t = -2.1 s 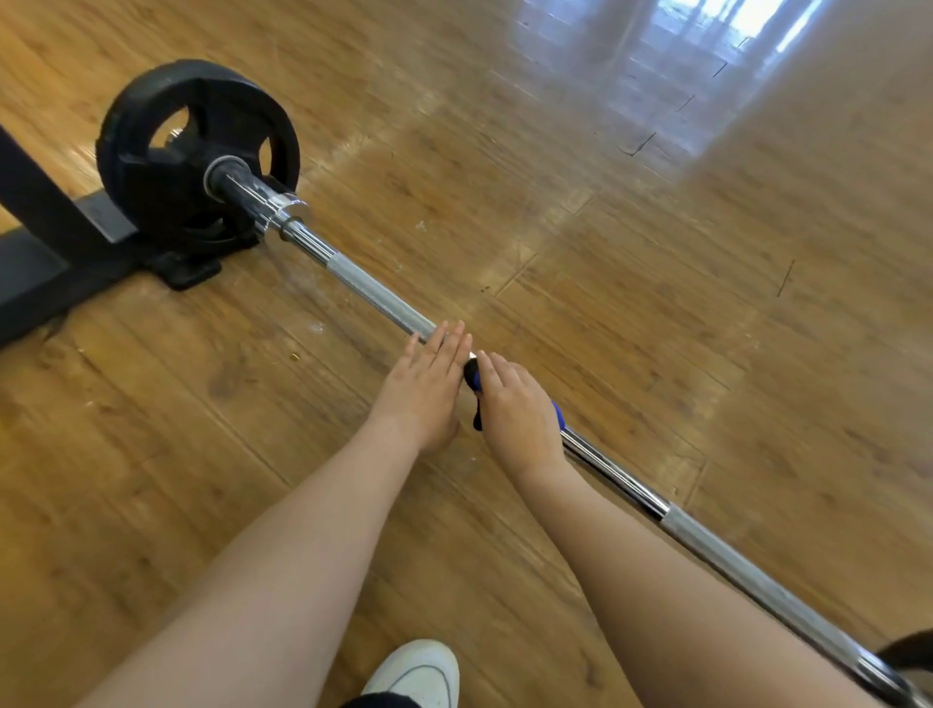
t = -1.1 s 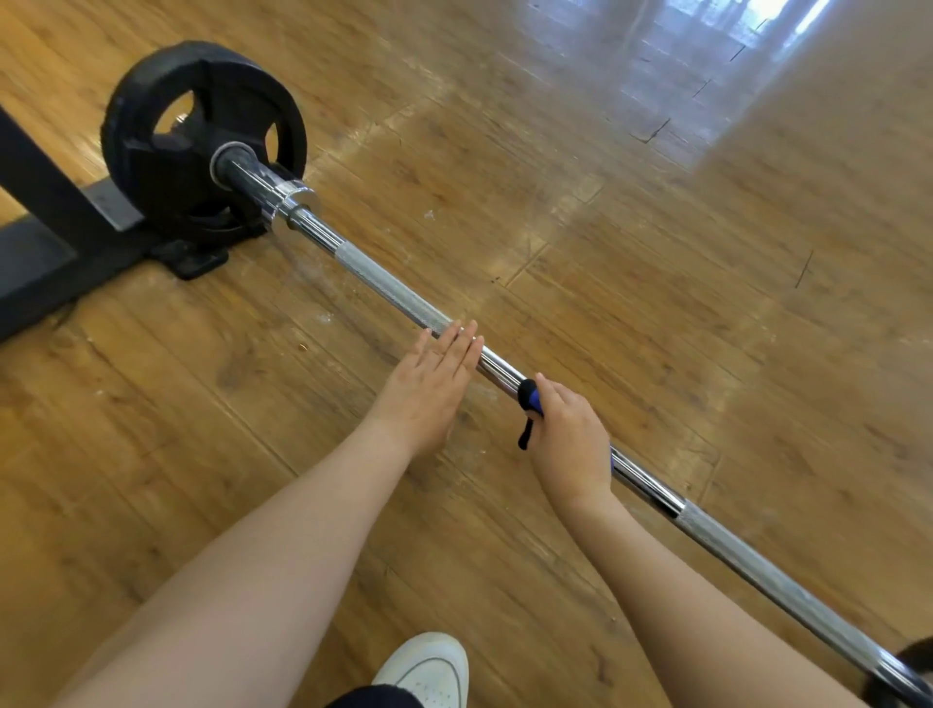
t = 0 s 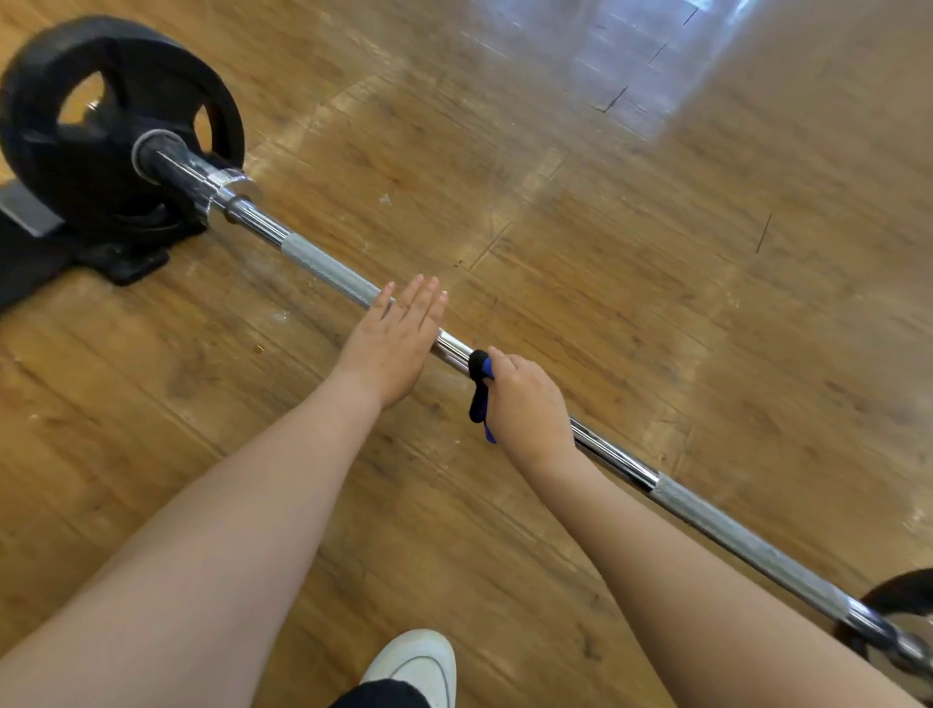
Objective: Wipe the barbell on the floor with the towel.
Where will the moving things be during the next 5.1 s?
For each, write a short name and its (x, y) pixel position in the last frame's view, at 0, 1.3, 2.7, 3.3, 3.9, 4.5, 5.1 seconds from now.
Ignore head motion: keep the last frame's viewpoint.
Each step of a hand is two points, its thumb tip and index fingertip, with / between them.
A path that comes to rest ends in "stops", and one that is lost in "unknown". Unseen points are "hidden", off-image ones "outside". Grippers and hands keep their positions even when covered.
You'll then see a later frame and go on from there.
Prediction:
blue towel with black trim: (504, 397) (506, 396) (528, 416) (511, 400) (492, 386) (543, 414) (542, 410)
left hand: (419, 332)/(441, 275) (413, 333)/(440, 319) (423, 315)/(440, 282) (438, 336)/(463, 286) (444, 346)/(460, 294) (483, 339)/(507, 301) (471, 343)/(503, 305)
right hand: (495, 378)/(491, 339) (488, 404)/(494, 359) (520, 421)/(519, 380) (500, 421)/(505, 367) (455, 383)/(483, 354) (522, 409)/(506, 378) (529, 400)/(525, 364)

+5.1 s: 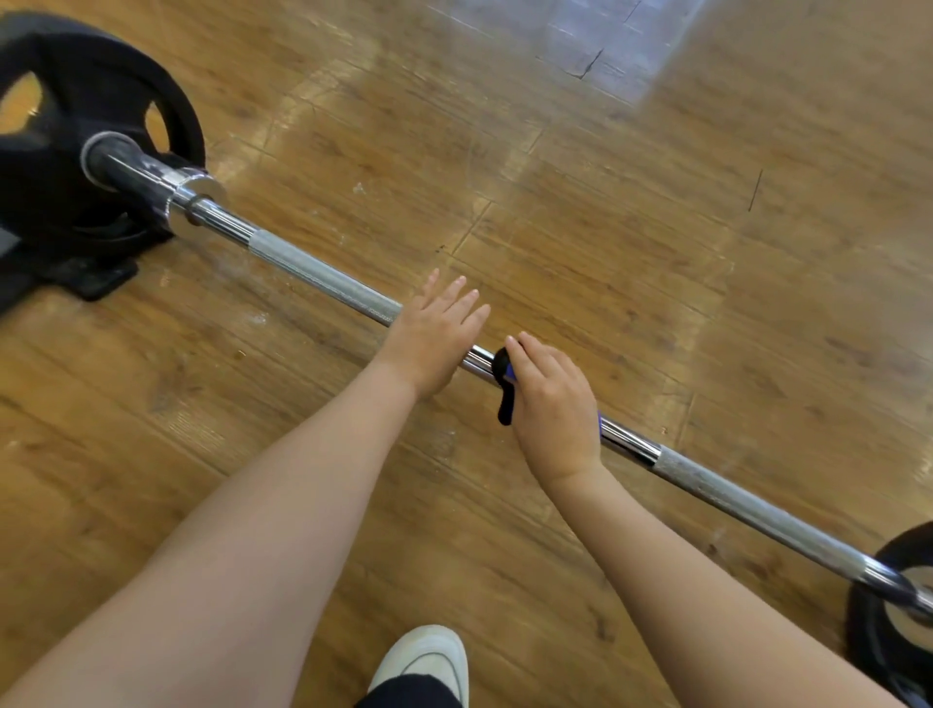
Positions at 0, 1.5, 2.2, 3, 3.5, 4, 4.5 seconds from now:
blue towel with black trim: (534, 393) (539, 408) (566, 426) (621, 456) (527, 403) (543, 411) (535, 407)
left hand: (455, 329)/(485, 287) (441, 322)/(484, 274) (445, 331)/(475, 282) (448, 329)/(468, 301) (440, 332)/(464, 302) (409, 309)/(439, 286) (401, 319)/(427, 263)
right hand: (519, 384)/(512, 347) (517, 399)/(511, 364) (548, 422)/(537, 379) (612, 445)/(599, 407) (505, 395)/(493, 362) (521, 396)/(512, 362) (526, 400)/(515, 364)

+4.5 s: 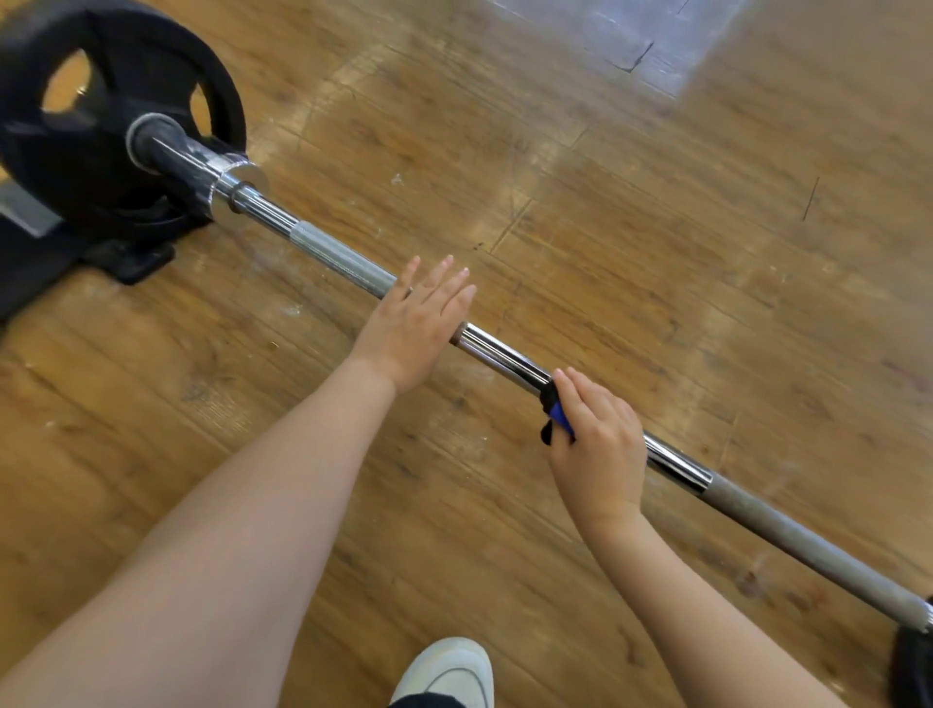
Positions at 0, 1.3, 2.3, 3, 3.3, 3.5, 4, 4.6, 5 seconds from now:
blue towel with black trim: (580, 420) (667, 477) (502, 368) (643, 460) (651, 467) (589, 427) (554, 401) (541, 392) (554, 405)
left hand: (442, 320)/(473, 263) (462, 345)/(492, 289) (409, 347)/(417, 268) (455, 330)/(485, 269) (445, 286)/(474, 231) (438, 289)/(463, 244) (429, 297)/(483, 250) (434, 306)/(485, 266) (439, 311)/(462, 251)
right hand: (571, 413)/(560, 373) (644, 476)/(642, 429) (467, 366)/(467, 333) (628, 470)/(624, 415) (618, 460)/(618, 410) (564, 413)/(553, 376) (515, 406)/(519, 356) (499, 393)/(507, 346) (527, 409)/(524, 356)

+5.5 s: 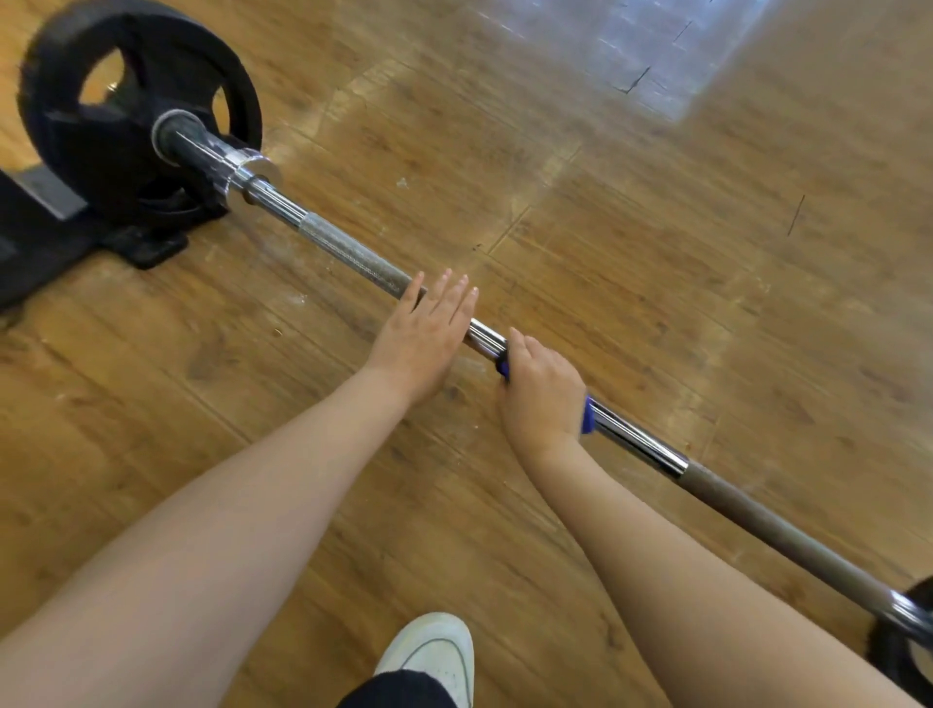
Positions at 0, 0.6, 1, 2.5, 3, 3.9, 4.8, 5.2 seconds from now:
blue towel with black trim: (547, 393) (646, 457) (625, 449) (603, 436) (480, 353) (665, 477) (528, 385) (553, 406)
left hand: (444, 329)/(474, 270) (464, 352)/(489, 284) (454, 353)/(485, 289) (418, 343)/(436, 274) (398, 378)/(407, 306) (437, 359)/(463, 283) (441, 307)/(464, 297) (432, 301)/(461, 246)
right hand: (506, 396)/(511, 347) (616, 465)/(628, 412) (599, 436)/(598, 393) (579, 450)/(584, 385) (454, 328)/(452, 266) (636, 491)/(638, 425) (499, 396)/(510, 336) (535, 389)/(529, 352)

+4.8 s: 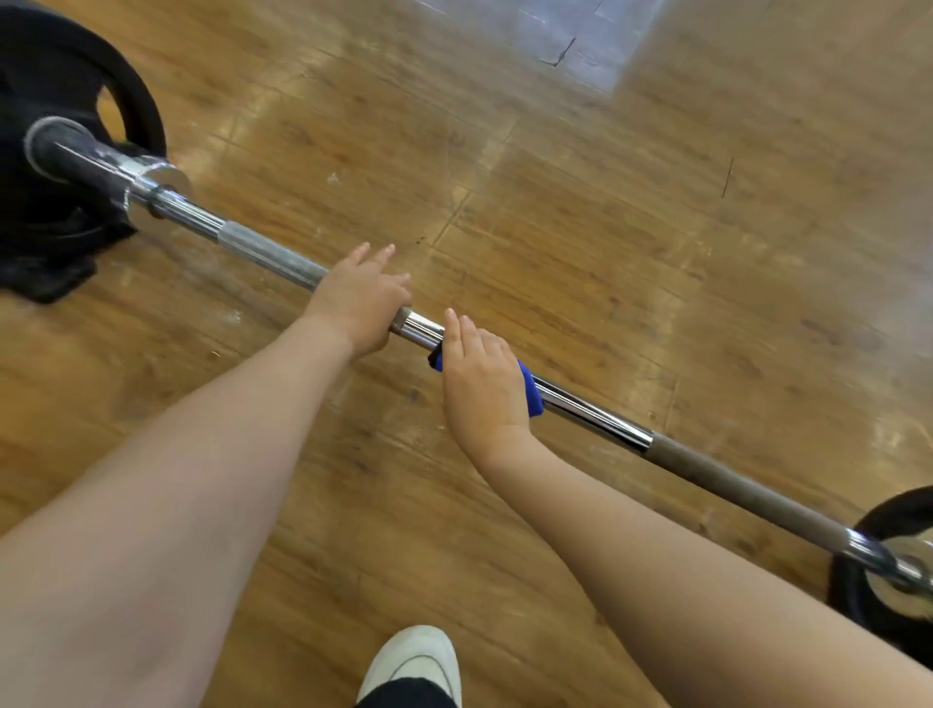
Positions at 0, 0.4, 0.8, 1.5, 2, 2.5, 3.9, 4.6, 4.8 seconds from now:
blue towel with black trim: (488, 378) (516, 397) (472, 370) (754, 499) (870, 560) (862, 580) (927, 642) (893, 663) (901, 650)
left hand: (388, 308)/(412, 294) (377, 303)/(401, 241) (381, 310)/(391, 251) (610, 432)/(645, 388) (815, 546)/(879, 484) (815, 515)/(862, 472) (795, 501)/(823, 474) (798, 493)/(835, 471) (783, 495)/(807, 489)
right hand: (460, 394)/(464, 330) (495, 382)/(485, 344) (445, 363)/(436, 334) (754, 494)/(741, 446) (863, 586)/(893, 528) (846, 579)/(863, 532) (882, 646)/(887, 585) (897, 672)/(891, 609) (904, 662)/(909, 598)

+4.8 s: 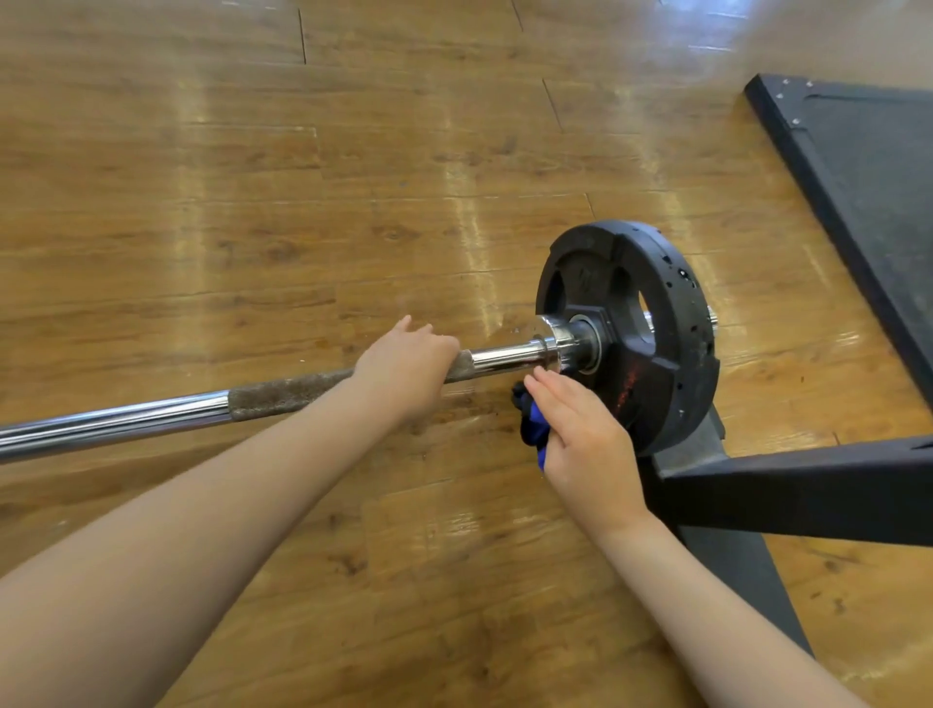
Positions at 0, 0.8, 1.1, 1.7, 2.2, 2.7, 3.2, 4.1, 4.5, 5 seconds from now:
blue towel with black trim: (548, 422) (562, 399) (526, 395) (526, 375) (511, 389) (523, 373) (553, 347) (559, 359) (577, 434) (573, 438)
left hand: (420, 353)/(450, 329) (432, 351)/(452, 296) (431, 350)/(451, 295) (430, 346)/(449, 296) (430, 369)/(448, 320) (432, 345)/(448, 291) (433, 358)/(448, 294) (429, 358)/(443, 298) (524, 397)/(514, 288) (555, 369)/(553, 297)
right hand: (557, 427)/(534, 377) (541, 428)/(523, 373) (518, 422)/(493, 364) (533, 382)/(511, 342) (519, 390)/(494, 343) (529, 382)/(513, 334) (534, 336)/(540, 290) (561, 346)/(552, 297) (580, 427)/(568, 380) (576, 442)/(574, 387)

